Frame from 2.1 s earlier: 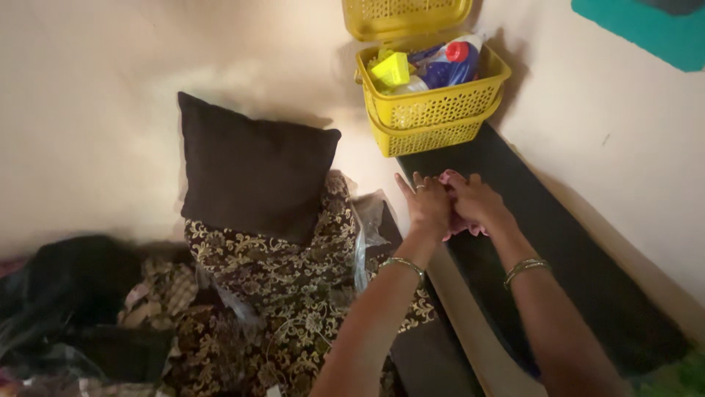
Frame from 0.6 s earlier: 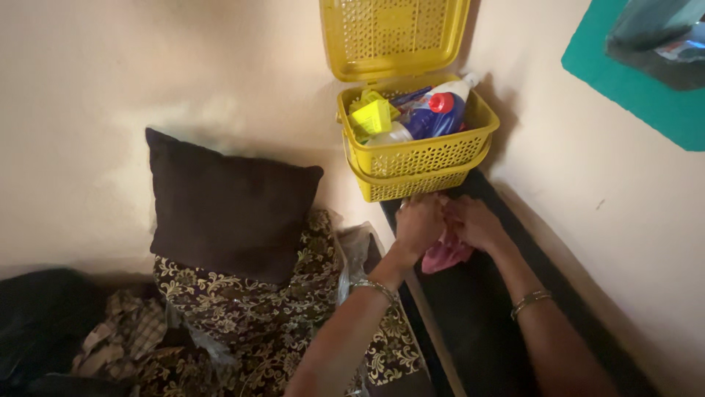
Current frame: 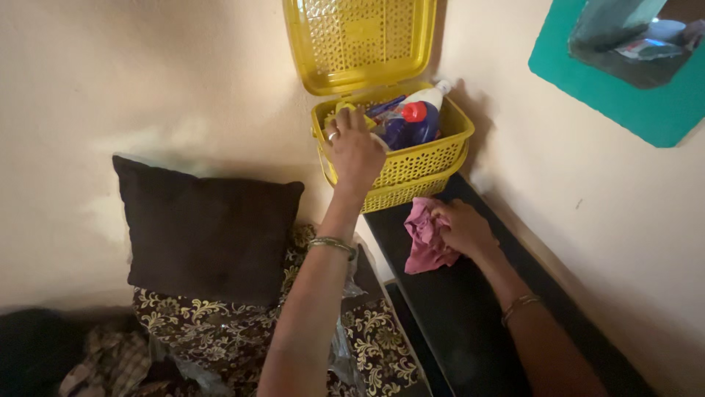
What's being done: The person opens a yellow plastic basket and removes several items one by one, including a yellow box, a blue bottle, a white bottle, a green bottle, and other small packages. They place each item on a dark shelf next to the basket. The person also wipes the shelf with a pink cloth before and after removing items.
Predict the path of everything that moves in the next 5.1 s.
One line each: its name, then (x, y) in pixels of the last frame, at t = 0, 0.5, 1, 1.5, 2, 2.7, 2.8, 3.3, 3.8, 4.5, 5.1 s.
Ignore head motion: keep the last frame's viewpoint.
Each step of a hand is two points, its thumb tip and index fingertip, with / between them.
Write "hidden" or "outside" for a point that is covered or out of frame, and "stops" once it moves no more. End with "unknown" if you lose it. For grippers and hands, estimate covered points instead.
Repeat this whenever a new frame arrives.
pink cloth: (427, 236) (455, 202) (459, 232) (496, 283) (492, 272) stops
yellow Cinthol soap box: (365, 121) (365, 120) (366, 131) (441, 232) (449, 241) (442, 238) stops
blue bottle with red cap: (418, 125) (418, 125) (418, 125) (418, 125) (418, 125) (418, 125) (418, 125) (418, 125) (418, 125) (424, 123) (454, 85)
left hand: (372, 139)/(359, 103) (365, 138)/(352, 107) (355, 148)/(339, 119) (426, 224)/(423, 206) (430, 235)/(431, 218) (419, 207)/(413, 195) (419, 206)/(412, 195) (406, 203)/(406, 194) stops
right hand: (446, 226)/(433, 215) (479, 206)/(476, 188) (468, 205)/(486, 216) (495, 247)/(501, 262) (483, 236)/(487, 238) (426, 131)/(440, 108) (428, 131)/(440, 112) (444, 103)/(449, 95) (443, 92)/(440, 93) (416, 124)/(426, 101) (473, 48)/(495, 22)

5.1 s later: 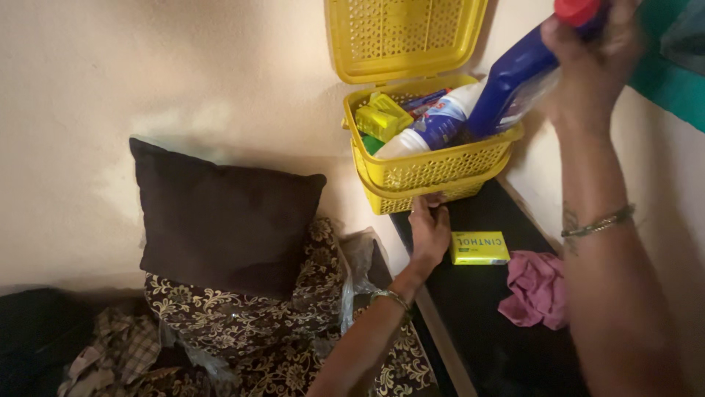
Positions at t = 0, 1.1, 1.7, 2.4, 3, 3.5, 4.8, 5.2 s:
blue bottle with red cap: (520, 79) (549, 202) (546, 209) stops
white bottle with blue label: (436, 125) (436, 125) (436, 125) (436, 125) (436, 125) (445, 115) (474, 84) (546, 126)
left hand: (442, 208)/(437, 196) (441, 210)/(441, 200) (443, 209)/(443, 198) (450, 214)/(455, 201) (470, 151)/(479, 133) (453, 144)/(423, 102) (471, 123)/(451, 67) (510, 148)/(517, 97)
right hand: (547, 35)/(581, 4) (550, 151)/(570, 129) (566, 165)/(585, 141) (552, 167)/(577, 127) (564, 155)/(580, 119) (559, 162)/(573, 127) (588, 138)/(611, 98) (602, 144)/(698, 79)

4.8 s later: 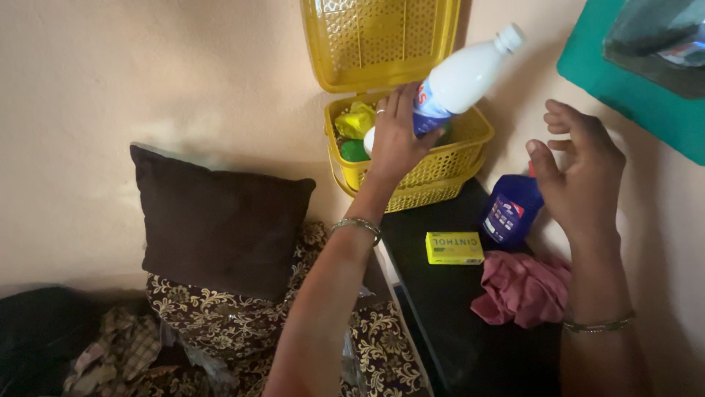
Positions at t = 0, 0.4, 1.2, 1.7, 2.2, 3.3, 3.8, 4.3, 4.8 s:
pink cloth: (521, 289) (521, 289) (521, 289) (521, 289) (521, 289) (521, 289) (521, 289) (521, 289) (543, 315)
blue bottle with red cap: (512, 208) (512, 208) (512, 208) (512, 208) (512, 208) (553, 231) (541, 219) (542, 211) (547, 210)
white bottle with blue label: (438, 97) (497, 134) (557, 199) (514, 239) (489, 235) (494, 256) stops
left hand: (439, 133)/(417, 82) (471, 154)/(468, 108) (528, 260)/(511, 180) (519, 282)/(480, 213) (503, 264)/(465, 218) (506, 259)/(467, 245) (527, 265)/(502, 207) (519, 245)/(505, 198) (516, 244)/(496, 194)
right hand: (533, 143)/(549, 108) (535, 147)/(615, 90) (581, 144)/(580, 147) (516, 166)/(520, 163) (533, 163)/(567, 124) (580, 231)/(584, 212) (549, 209)/(545, 173) (559, 223)/(573, 173) (521, 297)/(518, 292)

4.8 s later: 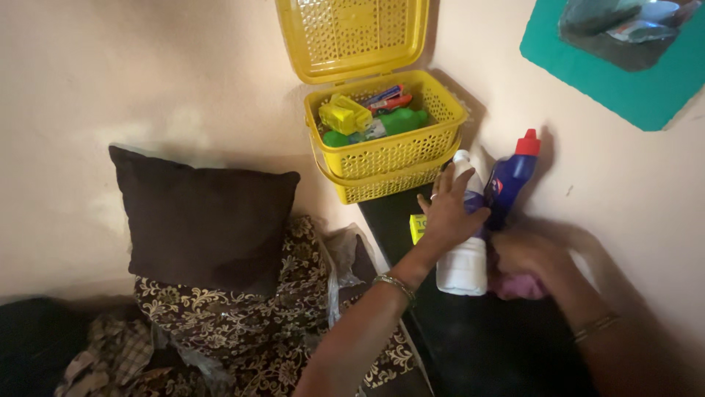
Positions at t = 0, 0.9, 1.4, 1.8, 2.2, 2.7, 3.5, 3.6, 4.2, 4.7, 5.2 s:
pink cloth: (518, 280) (550, 207) (597, 272) (602, 252) (607, 236) (608, 228) (620, 223) (609, 217) (573, 219) (566, 214) (599, 237)
yellow Cinthol soap box: (419, 228) (419, 228) (419, 228) (419, 228) (428, 230) (412, 212) (530, 322) (522, 313) stops
blue bottle with red cap: (510, 182) (510, 182) (517, 212) (521, 229) (511, 237) stops
white bottle with blue label: (463, 226) (477, 235) (463, 239) stops
yellow soap pack: (338, 118) (338, 118) (338, 118) (338, 118) (338, 118) (338, 118) (338, 118) (338, 118) (338, 118) (337, 102) (345, 90)
left hand: (488, 215)/(468, 169) (514, 224)/(479, 168) (544, 282)/(569, 230) (537, 281)/(556, 266) (429, 214)/(417, 190) (416, 230)/(409, 191) (522, 307)/(572, 292) (519, 300)/(558, 278) (371, 112)/(376, 96) (353, 113)/(347, 106) (354, 91)/(347, 83)
right hand: (497, 265)/(494, 261) (553, 197)/(564, 148) (589, 252)/(573, 218) (605, 238)/(597, 201) (608, 232)/(602, 194) (611, 225)/(604, 185) (618, 219)/(609, 172) (610, 216)/(602, 168) (588, 210)/(569, 164) (583, 215)/(560, 167) (596, 222)/(587, 182)

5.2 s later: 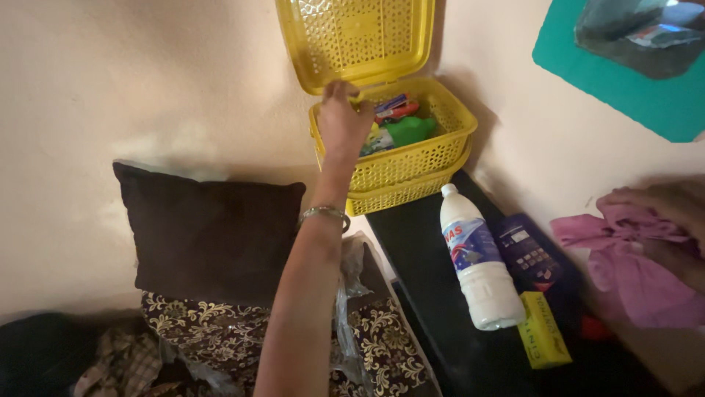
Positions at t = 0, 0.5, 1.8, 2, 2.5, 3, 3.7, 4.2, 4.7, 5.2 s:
pink cloth: (628, 259) (634, 255) (611, 257) (604, 291) (579, 320) stops
yellow soap pack: (355, 104) (523, 248) (586, 379) stops
yellow soap bar pack: (372, 131) (372, 131) (352, 111) (350, 115) (450, 95) (521, 256) (533, 262) (513, 242) (477, 191) (484, 213)
left hand: (362, 101)/(355, 93) (512, 264)/(527, 239) (385, 130)/(374, 126) (380, 126)/(371, 126) (438, 127)/(446, 114) (500, 234)/(508, 223) (503, 240)/(511, 234) (474, 222)/(482, 216) (469, 212)/(478, 205) (440, 172)/(452, 162)
right hand: (621, 240)/(611, 198) (628, 239)/(611, 198) (611, 247)/(593, 202) (600, 261)/(593, 243) (531, 233)/(533, 185) (513, 248)/(510, 191) (530, 277)/(518, 215) (533, 264)/(526, 239) (503, 244)/(506, 205) (520, 246)/(516, 214)

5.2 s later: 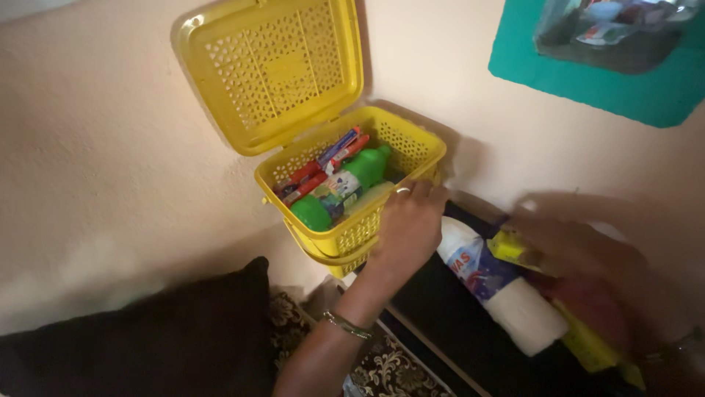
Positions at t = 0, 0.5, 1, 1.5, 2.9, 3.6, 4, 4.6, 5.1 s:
small blue and red packet: (339, 146) (339, 146) (339, 146) (340, 149) (357, 153) (512, 212) (529, 228) hidden hidden
left hand: (431, 210)/(440, 196) (400, 194)/(399, 193) (394, 202)/(394, 202) (397, 198)/(394, 200) (395, 201)/(392, 200) (388, 198)/(388, 199) (396, 204)/(389, 205) (352, 173)/(349, 172) (347, 189)/(340, 176)
right hand: (522, 254)/(503, 223) (490, 222)/(468, 196) (410, 164)/(392, 150) (368, 156)/(350, 136) (373, 158)/(363, 141) (530, 227)/(518, 199) (538, 247)/(512, 207) (505, 241)/(489, 217) (506, 244)/(485, 220)

